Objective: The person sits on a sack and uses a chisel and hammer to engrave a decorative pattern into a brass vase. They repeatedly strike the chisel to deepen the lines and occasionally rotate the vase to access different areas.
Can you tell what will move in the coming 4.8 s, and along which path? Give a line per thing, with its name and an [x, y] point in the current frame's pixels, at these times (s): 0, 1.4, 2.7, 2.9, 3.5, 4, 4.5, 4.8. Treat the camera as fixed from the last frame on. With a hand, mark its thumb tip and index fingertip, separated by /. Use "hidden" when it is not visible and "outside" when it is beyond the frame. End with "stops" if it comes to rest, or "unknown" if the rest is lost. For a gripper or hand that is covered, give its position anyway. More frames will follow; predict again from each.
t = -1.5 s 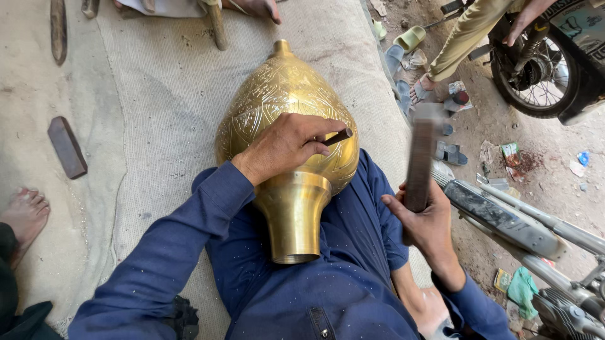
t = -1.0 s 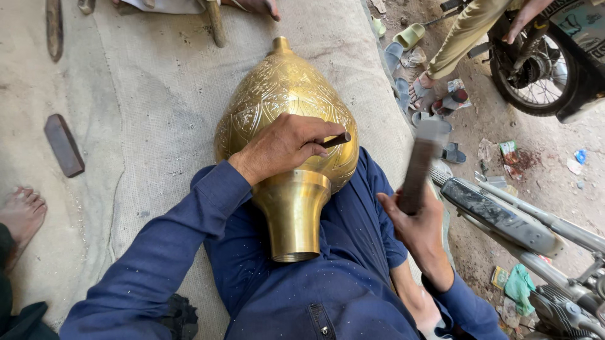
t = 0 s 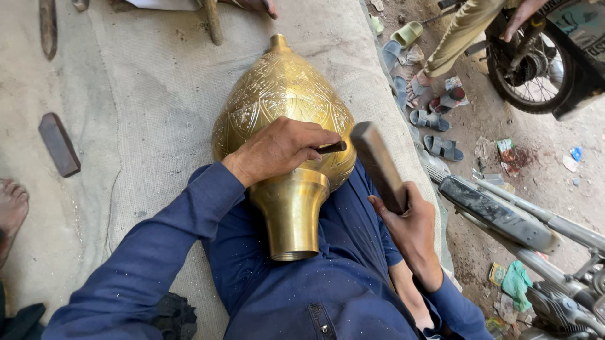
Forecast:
small metal chisel: [328, 149] [316, 101] [320, 107] [321, 108] [324, 110] [323, 116] [324, 117] [326, 119]
long wooden striking bar: [389, 181] [387, 136] [414, 109] [405, 117] [407, 123] [400, 136] [411, 142] [419, 146]
left hand: [321, 159]/[340, 138] [321, 113]/[321, 78] [322, 121]/[327, 86] [323, 120]/[331, 87] [325, 124]/[331, 90] [323, 129]/[333, 97] stops
right hand: [370, 202]/[395, 199] [379, 159]/[392, 114] [398, 139]/[413, 84] [393, 150]/[404, 96] [396, 152]/[407, 103] [395, 158]/[403, 115] [392, 165]/[414, 120] [395, 163]/[427, 121]

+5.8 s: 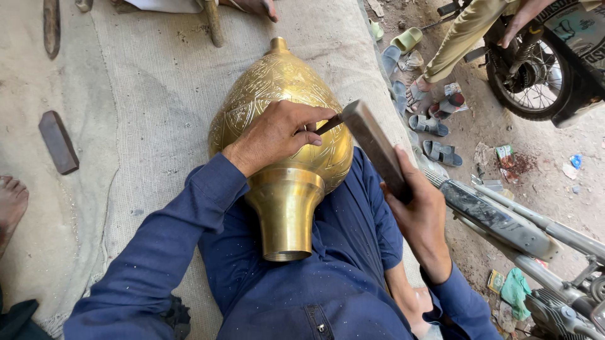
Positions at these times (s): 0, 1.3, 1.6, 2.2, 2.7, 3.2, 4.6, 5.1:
small metal chisel: [326, 127] [326, 138] [326, 140] [325, 145] [324, 148] [267, 106] [279, 102] [280, 105]
long wooden striking bar: [390, 170] [418, 184] [384, 183] [410, 190] [422, 195] [368, 158] [387, 72] [387, 75]
left hand: [321, 144]/[335, 113] [319, 149]/[335, 123] [322, 152]/[337, 127] [320, 153]/[339, 134] [316, 156]/[334, 139] [280, 111]/[264, 88] [289, 111]/[277, 81] [290, 115]/[277, 82]
right hand: [380, 190]/[399, 151] [385, 189]/[420, 165] [373, 204]/[396, 167] [385, 196]/[422, 168] [389, 199]/[427, 176] [369, 180]/[375, 141] [362, 85]/[326, 31] [362, 101]/[327, 48]

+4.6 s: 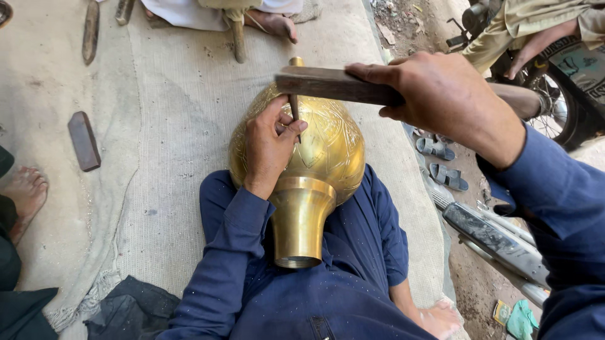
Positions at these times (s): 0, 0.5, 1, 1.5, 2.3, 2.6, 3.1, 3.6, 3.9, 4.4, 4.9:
small metal chisel: [296, 115] [297, 118] [297, 121] [297, 126] [297, 130] [299, 137] [300, 143] [301, 148] [294, 149] [299, 151] hidden
long wooden striking bar: [402, 93] [401, 95] [393, 99] [378, 99] [369, 105] [400, 128] [400, 137] [401, 142] [375, 127] [357, 136] [353, 149]
left hand: [305, 123]/[296, 95] [306, 127]/[296, 96] [307, 130]/[295, 101] [307, 134]/[293, 107] [308, 138]/[293, 112] [309, 142]/[294, 116] [309, 144]/[299, 127] [312, 150]/[302, 136] [305, 155]/[291, 136] [308, 150]/[299, 147] [304, 156]/[296, 151]
right hand: [377, 103]/[347, 53] [376, 117]/[347, 67] [370, 120]/[347, 71] [366, 123]/[348, 69] [365, 130]/[350, 76] [372, 136]/[348, 99] [369, 152]/[345, 111] [378, 152]/[349, 116] [372, 147]/[357, 99] [363, 158]/[345, 115] [366, 168]/[344, 123]

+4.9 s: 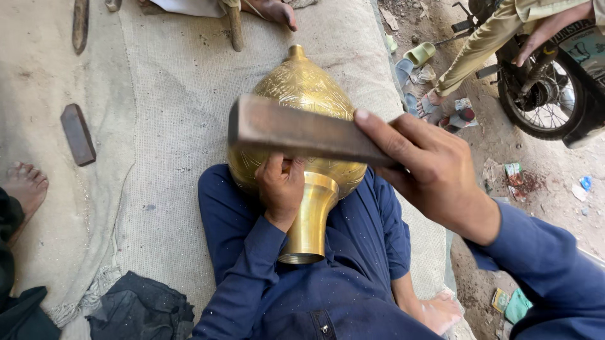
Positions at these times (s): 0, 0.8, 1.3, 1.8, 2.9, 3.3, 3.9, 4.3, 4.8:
small metal chisel: hidden hidden [290, 159] [180, 212] hidden hidden [185, 298] hidden hidden
long wooden striking bar: [357, 144] [385, 155] [385, 152] [357, 109] [295, 107] [293, 112] [366, 133] [412, 263] [401, 272]
left hand: [305, 150]/[297, 144] [306, 153]/[294, 143] [309, 155]/[300, 142] [196, 203]/[183, 199] [132, 229]/[118, 225] [33, 150]/[17, 144] [187, 269]/[185, 280] [303, 220]/[298, 213] [296, 225]/[305, 224]
right hand: [370, 164]/[348, 117] [372, 168]/[351, 124] [372, 166]/[350, 125] [348, 132]/[348, 81] [294, 126]/[291, 86] [292, 129]/[289, 89] [354, 146]/[378, 120] [395, 230]/[388, 239] [388, 237]/[369, 241]

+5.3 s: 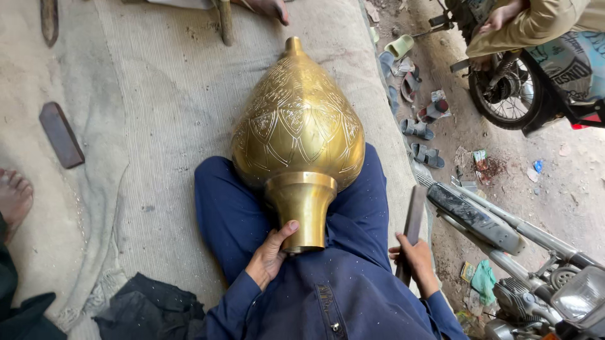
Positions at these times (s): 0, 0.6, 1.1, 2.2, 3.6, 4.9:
engraved brass vase: [298, 142] [294, 155] [295, 157] [304, 156] stops
small metal chisel: hidden hidden hidden [288, 117] [304, 114] [303, 119]
long wooden striking bar: [410, 236] [421, 213] [384, 195] [385, 178] [392, 95] [374, 93]
left hand: [295, 222]/[299, 223] [283, 235]/[296, 234] [288, 242]/[295, 235] [298, 127]/[291, 106] [314, 123]/[307, 94] [314, 128]/[303, 101]
right hand: [393, 225]/[396, 236] [406, 208]/[407, 215] [366, 201]/[368, 199] [380, 194]/[395, 160] [386, 114]/[382, 66] [370, 114]/[358, 66]

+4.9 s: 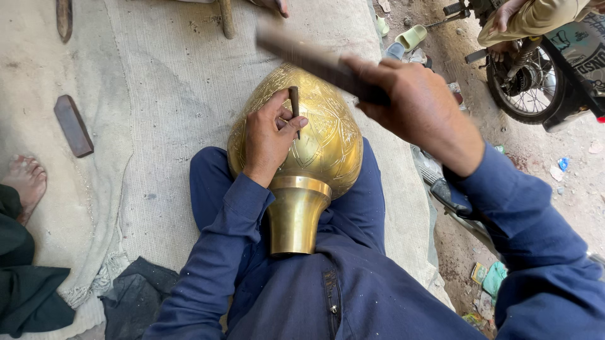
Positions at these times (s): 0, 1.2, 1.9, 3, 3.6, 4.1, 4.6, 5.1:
small metal chisel: [296, 110] [297, 118] [299, 122] [298, 123] [300, 129] [299, 131] stops
long wooden striking bar: [359, 83] [377, 98] [377, 102] [352, 95] [369, 114] [366, 114] [353, 118] [362, 119]
left hand: [307, 120]/[296, 93] [307, 125]/[296, 97] [308, 128]/[295, 102] [311, 131]/[296, 106] [310, 135]/[295, 110] [310, 136]/[294, 112] [310, 139]/[297, 120] [310, 140]/[297, 120]
right hand: [356, 105]/[342, 54] [359, 119]/[340, 77] [357, 124]/[340, 81] [353, 124]/[341, 78] [353, 134]/[338, 93] [355, 134]/[338, 93] [352, 142]/[338, 101] [362, 145]/[351, 103]

